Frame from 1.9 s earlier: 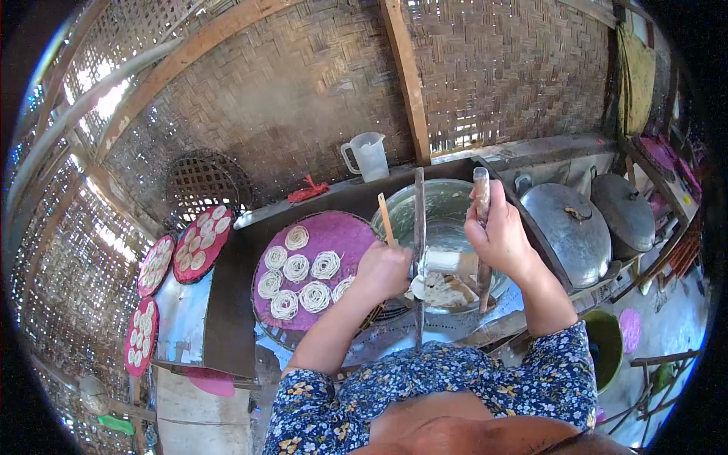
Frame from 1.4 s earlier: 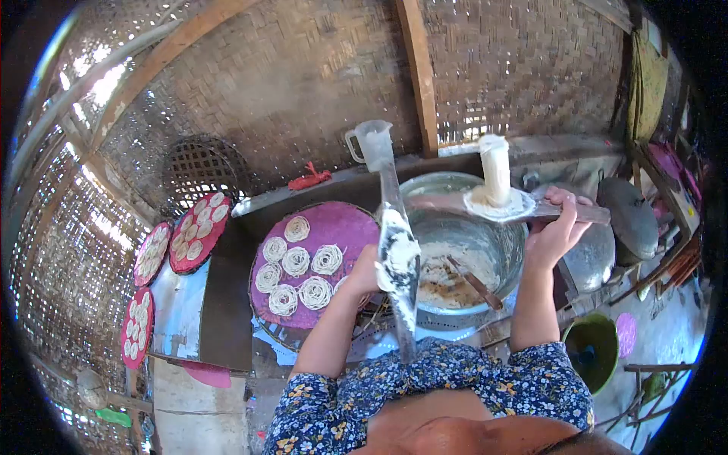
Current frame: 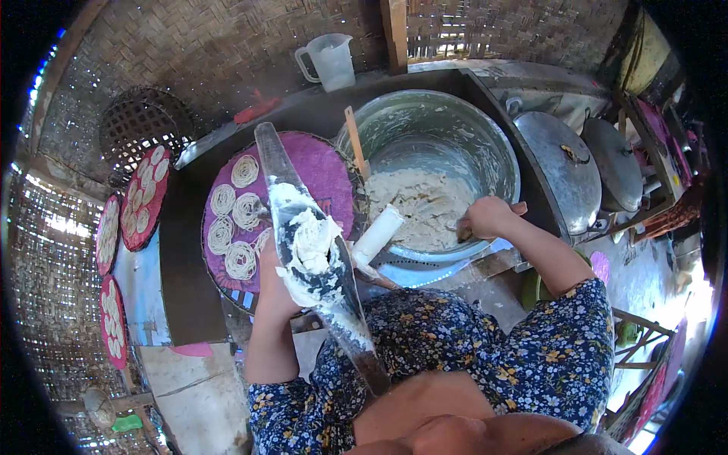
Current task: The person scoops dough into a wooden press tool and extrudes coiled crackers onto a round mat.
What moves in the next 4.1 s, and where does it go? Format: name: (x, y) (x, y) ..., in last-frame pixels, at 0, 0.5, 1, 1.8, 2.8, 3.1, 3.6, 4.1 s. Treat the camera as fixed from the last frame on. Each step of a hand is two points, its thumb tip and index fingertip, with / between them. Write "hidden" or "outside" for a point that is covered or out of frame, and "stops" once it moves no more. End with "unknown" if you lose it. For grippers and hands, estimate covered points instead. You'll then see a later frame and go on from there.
dark wooden press handle with metal barrel: (313, 253) (321, 232) (362, 199) (360, 193) (405, 174) (389, 179) (387, 175) (400, 177)
wooden press plunger with white peg: (369, 250) (372, 243) (403, 227) (402, 224) (433, 212) (426, 217) (431, 213) (439, 219)
dough spatula with brown handle: (455, 225) (482, 197) (470, 187) (480, 179) (496, 177) (495, 172) (457, 186) (460, 178)
left hand: (335, 263)/(320, 230) (339, 242)/(326, 209) (373, 214)/(360, 185) (363, 199)/(354, 180) (395, 175)/(391, 161) (399, 178)/(384, 169) (393, 179)/(391, 158) (403, 190)/(399, 165)
right hand: (474, 226)/(479, 224) (504, 203)/(500, 197) (505, 201)/(487, 174) (520, 172)/(529, 153) (506, 179)/(516, 158) (517, 184)/(520, 161) (469, 198)/(479, 182) (470, 189)/(480, 177)

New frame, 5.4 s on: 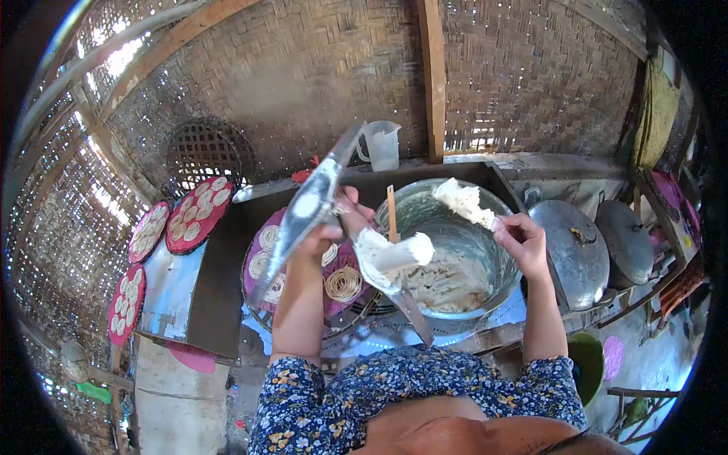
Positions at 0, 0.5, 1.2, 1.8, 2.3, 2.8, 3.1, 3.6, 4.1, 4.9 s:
dark wooden press handle with metal barrel: (307, 208) (324, 218) (326, 235) (384, 274) (177, 349) (167, 410) (165, 400) (167, 385) (174, 361) (171, 378)
wooden press plunger with white peg: (384, 259) (374, 296) (397, 220) (400, 208) (219, 277) (135, 389) (151, 373) (171, 355) (219, 321) (205, 337)
dough spatula with brown handle: (487, 218) (425, 236) (451, 256) (430, 268) (438, 280) (447, 294) stops
left hand: (343, 230)/(349, 187) (326, 245)/(342, 227) (357, 226)/(341, 200) (395, 244)/(386, 224) (186, 335)/(169, 321) (152, 417)/(138, 398) (153, 395)/(143, 369) (158, 376)/(153, 341) (172, 354)/(162, 333) (168, 374)/(159, 358)
right hand: (494, 237)/(496, 224) (440, 245)/(443, 232) (461, 274)/(468, 270) (439, 286)/(441, 281) (449, 265)/(453, 254) (388, 250)/(389, 255) (385, 305)/(383, 308) (384, 298)/(382, 301) (378, 303)/(371, 299) (348, 291)/(338, 287)

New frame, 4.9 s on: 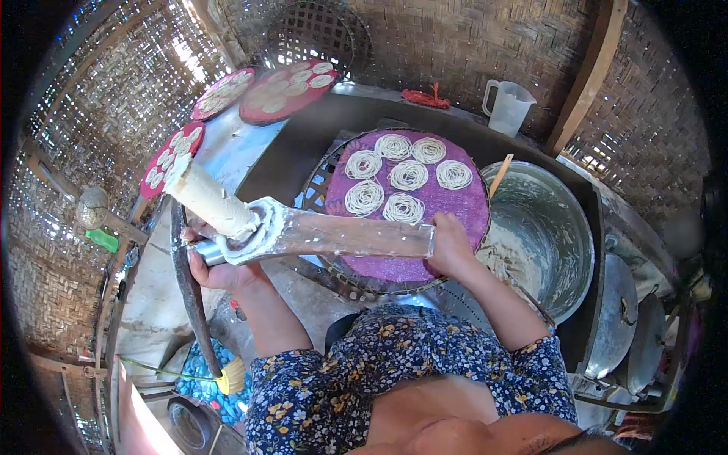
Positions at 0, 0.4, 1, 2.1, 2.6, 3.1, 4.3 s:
dark wooden press handle with metal barrel: (191, 264) (191, 264) (191, 265) (328, 246) (382, 221) (404, 222) (385, 242)
wooden press plunger with white peg: (253, 227) (256, 229) (257, 229) (505, 220) (438, 219) (421, 222) (419, 229)
left hand: (189, 258)/(185, 237) (189, 258)/(186, 238) (191, 260)/(187, 237) (348, 269)/(364, 215) (396, 276)/(396, 224) (421, 274)/(421, 240) (290, 149)/(330, 117)
right hand: (430, 239)/(421, 229) (436, 234)/(428, 224) (440, 229)/(432, 222) (546, 251)/(491, 183) (437, 299)/(457, 223) (424, 298)/(440, 234) (470, 278)/(462, 283)

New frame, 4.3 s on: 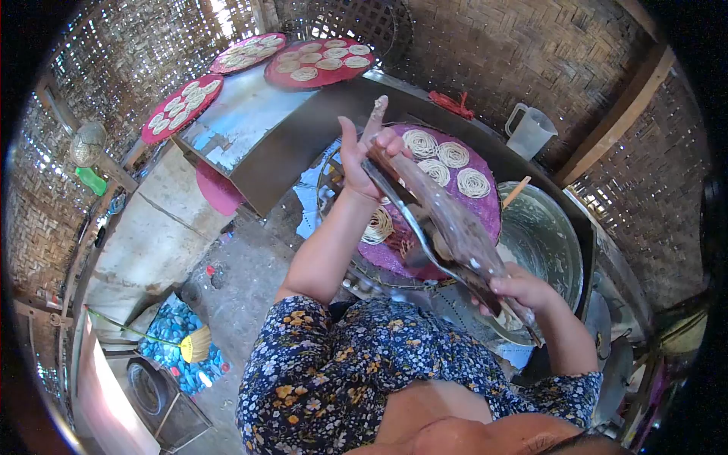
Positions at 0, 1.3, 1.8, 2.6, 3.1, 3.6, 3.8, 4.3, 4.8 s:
dark wooden press handle with metal barrel: (419, 233) (437, 232) (441, 224) (497, 190) (485, 195) (491, 181) (492, 187) (489, 166) (503, 175)
wooden press plunger with white peg: (455, 227) (485, 244) (477, 238) (528, 207) (507, 184) (515, 179) (515, 186) (517, 178) (532, 204)
left hand: (336, 116)/(384, 96) (343, 101)/(409, 78) (450, 218)/(450, 218) (423, 172)/(438, 143) (426, 68)/(467, 69) (423, 61)/(461, 59) (423, 54)/(466, 53) (413, 39)/(459, 38) (477, 86)/(519, 103)
right hand: (495, 283)/(477, 288) (510, 325)/(501, 282) (511, 311)/(505, 281) (545, 285)/(527, 270) (538, 218)/(518, 248) (539, 222)/(535, 243) (539, 231)/(529, 246) (541, 230)/(536, 228) (546, 259)/(546, 268)

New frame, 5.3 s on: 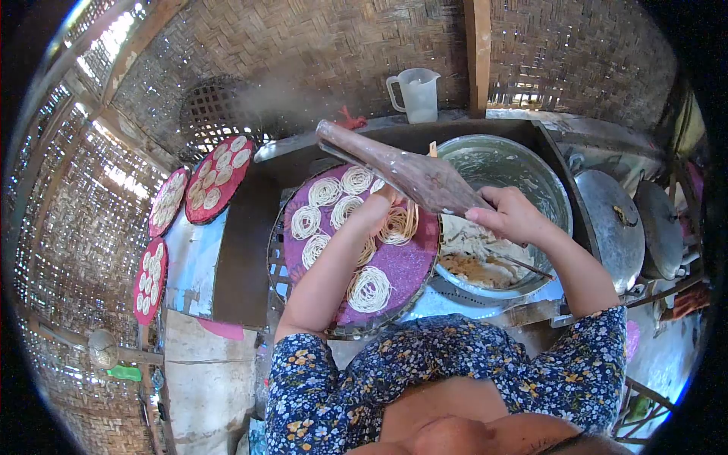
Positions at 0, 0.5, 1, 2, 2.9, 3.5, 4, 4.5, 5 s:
dark wooden press handle with metal barrel: (381, 182) (412, 154) (361, 166) (435, 231) (358, 228) (321, 255) (341, 272) (389, 239) (430, 235)
wooden press plunger with white peg: (421, 179) (443, 151) (393, 158) (555, 257) (499, 188) (431, 258) (426, 275) (429, 272) (461, 267)
dough spatula with brown handle: (523, 265) (523, 265) hidden hidden hidden (535, 238) (512, 260) (553, 215) (508, 209)
left hand: (405, 181)/(409, 178) (391, 222)/(385, 201) (419, 185)/(396, 150) (416, 243)/(413, 231) (400, 220)/(394, 168) (358, 271)/(351, 226) (363, 261)/(358, 231) (405, 251)/(398, 222) (446, 247)/(435, 212)
right hand: (467, 214)/(483, 217) (485, 197)/(497, 210) (449, 217)/(453, 223) (561, 227)/(572, 173) (567, 205)/(564, 186) (547, 244)/(550, 242) (524, 261)/(530, 261) (570, 234)/(561, 217) (536, 209)/(529, 192)

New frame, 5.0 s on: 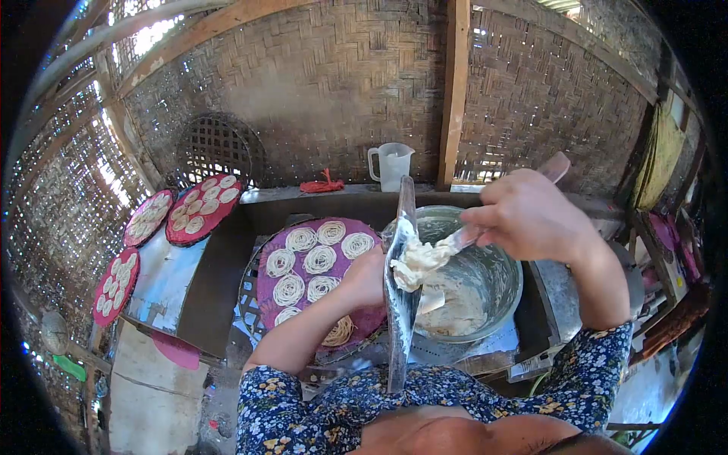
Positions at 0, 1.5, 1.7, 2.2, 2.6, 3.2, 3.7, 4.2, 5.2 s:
dark wooden press handle with metal barrel: (402, 273) (392, 246) (380, 243) (362, 239) (305, 222) (351, 275) (364, 255) (348, 290) (336, 278)
wooden press plunger with white peg: (428, 301) (429, 289) (414, 301) (408, 294) (395, 278) (435, 264) (390, 248) (386, 263) (364, 269)
dough spatula with brown handle: (466, 235) (443, 249) (439, 280) (463, 282) hidden hidden hidden hidden hidden
left hand: (415, 282)/(407, 255) (385, 224)/(399, 225) (387, 234)/(395, 232) (374, 234)/(377, 226) (330, 247)/(334, 210) (370, 301)/(371, 265) (387, 283)/(376, 259) (275, 224)/(305, 158) (262, 210)/(275, 214)
right hand: (489, 239)/(483, 227) (455, 259)/(466, 249) (452, 281)/(462, 268) (475, 288)/(480, 281) (466, 294)/(426, 286) (434, 292)/(443, 216) (395, 313)/(396, 251) (460, 310)/(409, 309) (431, 316)/(421, 304)

